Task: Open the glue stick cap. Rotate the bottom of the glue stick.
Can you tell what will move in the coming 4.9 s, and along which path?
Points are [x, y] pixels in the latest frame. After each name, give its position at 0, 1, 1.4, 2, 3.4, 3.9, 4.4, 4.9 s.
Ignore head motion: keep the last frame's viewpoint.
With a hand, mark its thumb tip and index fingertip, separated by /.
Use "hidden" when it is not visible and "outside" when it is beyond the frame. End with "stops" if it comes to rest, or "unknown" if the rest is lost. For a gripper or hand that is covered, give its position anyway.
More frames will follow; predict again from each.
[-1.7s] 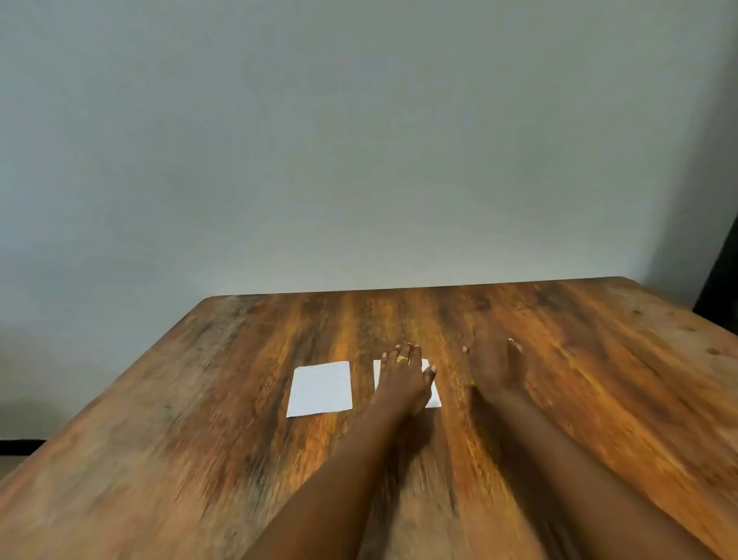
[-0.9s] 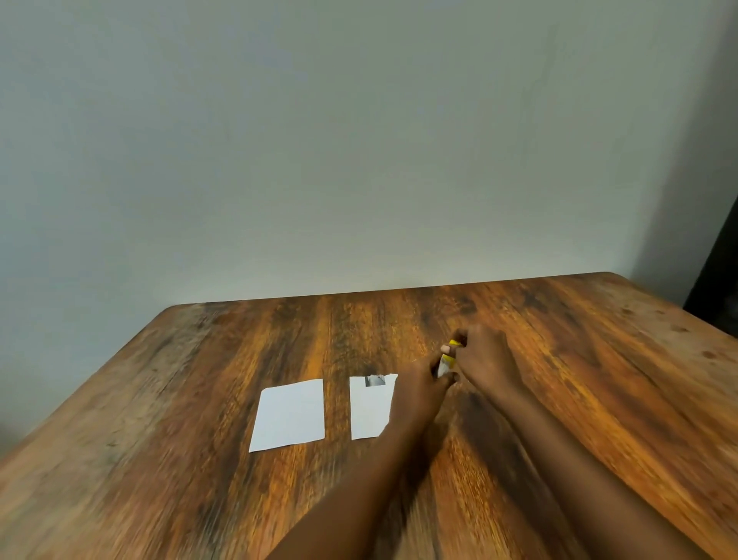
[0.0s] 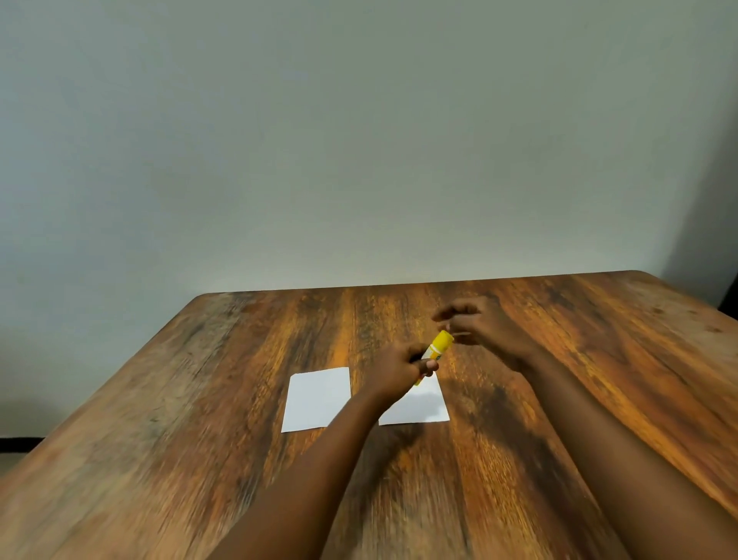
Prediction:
glue stick: [429, 357] [421, 366] [412, 383] [412, 359] [427, 329] [420, 322] [414, 316] [413, 317]
yellow glue stick cap: [443, 339] [439, 346] [464, 351] [492, 392] hidden [495, 392] stops
left hand: [432, 356]/[435, 356] [422, 363]/[426, 366] [414, 379]/[418, 382] [416, 355]/[410, 342] [420, 324]/[418, 316] [416, 318]/[414, 312] [413, 310]/[410, 308] [413, 313]/[407, 310]
right hand: [441, 323]/[431, 322] [440, 348]/[437, 345] [467, 350]/[448, 338] [485, 403]/[485, 376] [439, 344]/[419, 357] [433, 342]/[417, 354] [427, 331]/[414, 341] [419, 334]/[414, 335]

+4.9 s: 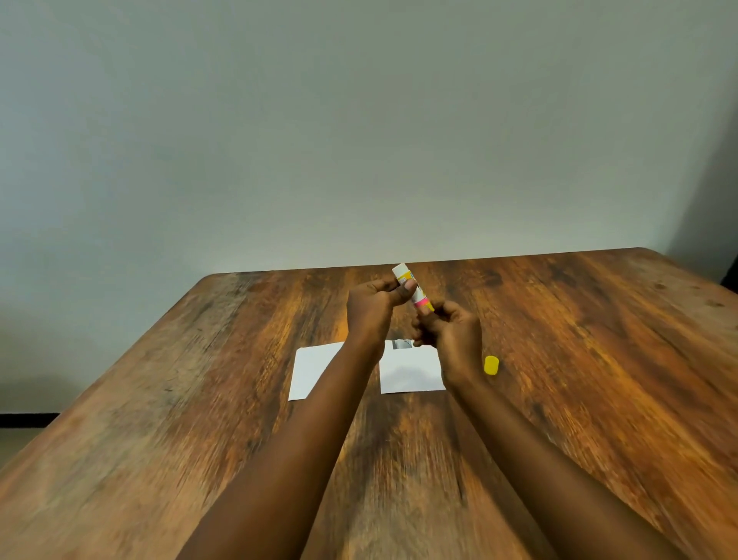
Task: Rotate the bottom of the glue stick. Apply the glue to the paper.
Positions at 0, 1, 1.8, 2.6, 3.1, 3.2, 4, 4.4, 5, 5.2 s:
glue stick: [413, 289] [407, 290] [408, 287] [404, 289] [409, 294] [409, 294] [407, 323] [398, 327] [397, 327] [404, 327]
left hand: [414, 285]/[408, 283] [409, 286]/[401, 284] [407, 282]/[400, 283] [409, 288]/[402, 288] [411, 292]/[405, 292] [414, 296]/[409, 295] [386, 361]/[381, 354] stops
right hand: [419, 306]/[415, 307] [404, 311]/[414, 305] [423, 306]/[409, 314] [417, 302]/[413, 306] [421, 301]/[408, 302] [420, 300]/[410, 300] [403, 319]/[402, 325] [395, 324]/[397, 333] [392, 326]/[398, 333] [399, 326]/[406, 334]

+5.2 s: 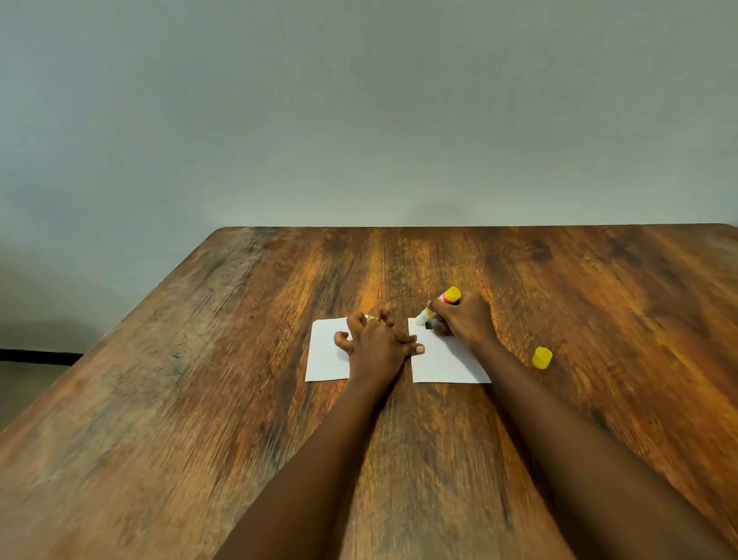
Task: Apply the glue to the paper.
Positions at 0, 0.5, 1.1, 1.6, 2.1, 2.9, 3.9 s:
glue stick: [438, 305] [462, 304] [489, 306] [489, 296] [470, 301] [472, 304] [506, 334]
left hand: [418, 343]/[409, 332] [418, 343]/[408, 332] [418, 343]/[404, 329] [424, 337]/[409, 328] [447, 337]/[441, 327] [447, 338]/[440, 327] [444, 341]/[435, 325]
right hand: [433, 303]/[440, 313] [456, 303]/[461, 312] [482, 300]/[489, 305] [483, 289]/[486, 296] [462, 301]/[470, 312] [459, 305]/[470, 313] [494, 333]/[506, 342]

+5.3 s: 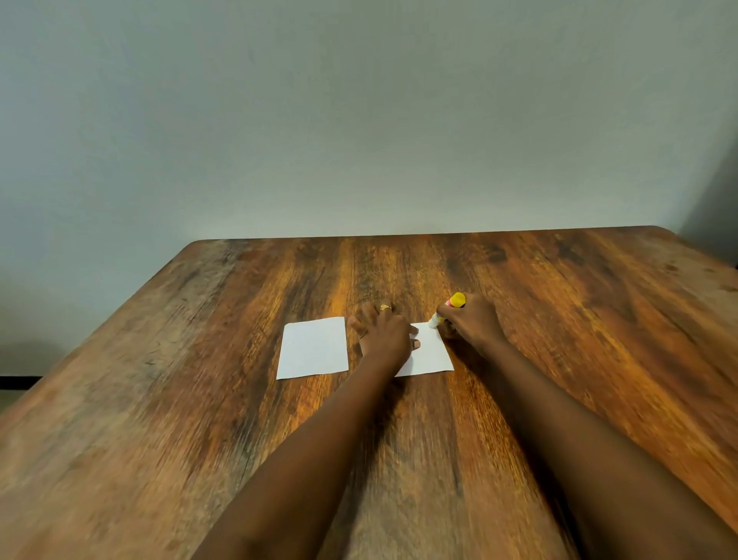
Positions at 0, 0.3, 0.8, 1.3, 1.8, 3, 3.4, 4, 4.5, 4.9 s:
glue stick: [446, 311] [447, 312] [447, 325] [459, 339] [472, 329] [449, 319] [452, 331] [460, 351] [467, 363] [508, 340]
white paper with dark printed patch: [419, 350] [419, 349] [419, 349] [419, 349] [413, 357] [416, 367] stops
left hand: [414, 337]/[412, 325] [413, 336]/[410, 324] [407, 334]/[402, 321] [411, 339]/[406, 325] [410, 339]/[397, 322] [412, 345]/[410, 329] stops
right hand: [439, 307]/[446, 318] [438, 309]/[448, 320] [436, 322]/[448, 330] [445, 344]/[459, 349] [459, 327]/[466, 337] [441, 316]/[450, 327] [440, 327]/[454, 338] [447, 349]/[466, 360] [456, 360]/[465, 368] [499, 356]/[509, 334]

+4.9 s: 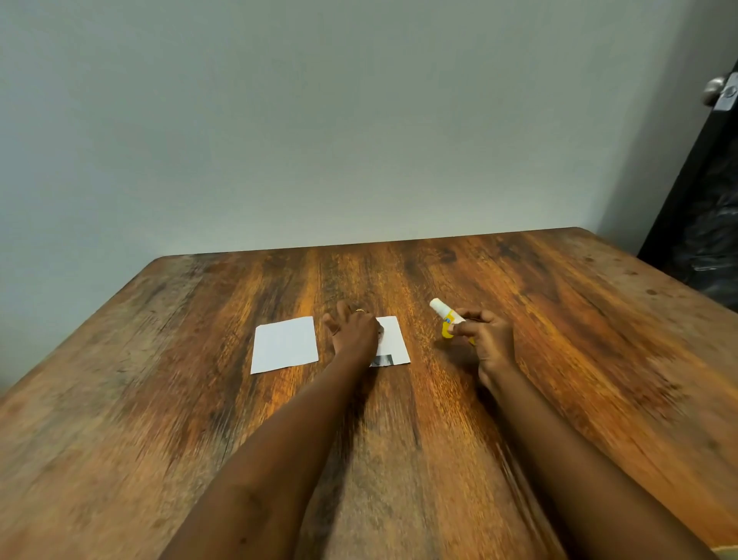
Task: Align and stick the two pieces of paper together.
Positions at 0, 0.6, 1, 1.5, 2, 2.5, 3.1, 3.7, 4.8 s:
glue stick: [453, 319] [478, 333] stops
plain white paper: [285, 344] [285, 344] [285, 344] [292, 343] [291, 337] [286, 330] [333, 312] [373, 335] [375, 340]
left hand: [372, 329]/[369, 322] [385, 337]/[388, 328] [351, 335]/[358, 331] [270, 329]/[270, 328] [267, 323]/[266, 326] [268, 325]/[258, 329] [300, 312]/[301, 315] [344, 332]/[336, 331] [343, 336]/[340, 336]
right hand: [448, 334]/[455, 314] [470, 340]/[477, 323] [454, 325]/[482, 306] [320, 333]/[319, 330] [309, 346]/[310, 341] [306, 344]/[307, 340] [359, 312]/[360, 314] [396, 329]/[404, 327] [398, 334]/[406, 332]

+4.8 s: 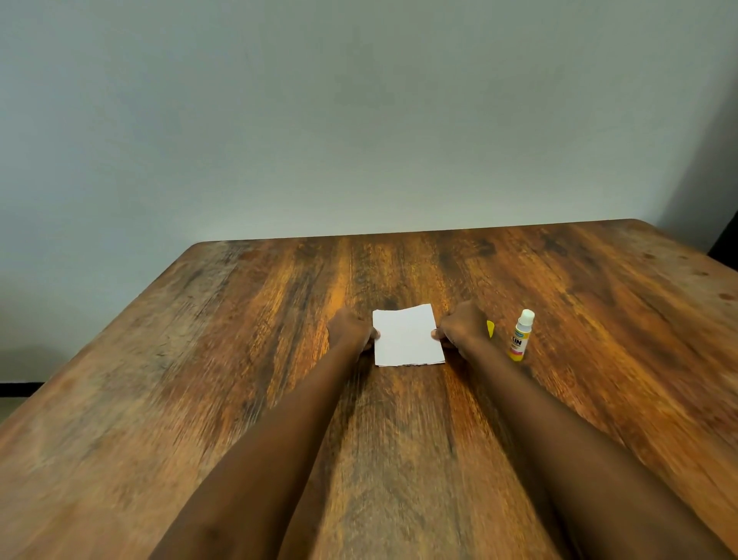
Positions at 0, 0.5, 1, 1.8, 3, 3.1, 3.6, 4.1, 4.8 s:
white paper with dark printed patch: hidden hidden hidden [410, 340] [397, 340] [398, 341] [401, 345] [401, 348] [392, 347]
plain white paper: [407, 336] [407, 337] [408, 339] [409, 339] [399, 346] [400, 347] [402, 349] [404, 348] [395, 345]
left hand: [374, 331]/[372, 331] [378, 333]/[366, 329] [376, 332]/[366, 328] [385, 321]/[373, 319] [385, 326]/[374, 313] [385, 327]/[374, 312] [378, 310]/[379, 312] [375, 302]/[374, 314] [365, 304]/[371, 312]
right hand: [433, 331]/[441, 330] [434, 335]/[443, 329] [433, 336]/[444, 328] [432, 313]/[436, 316] [394, 332]/[396, 313] [395, 333]/[395, 315] [390, 307]/[388, 309] [381, 303]/[391, 312] [389, 305]/[397, 312]

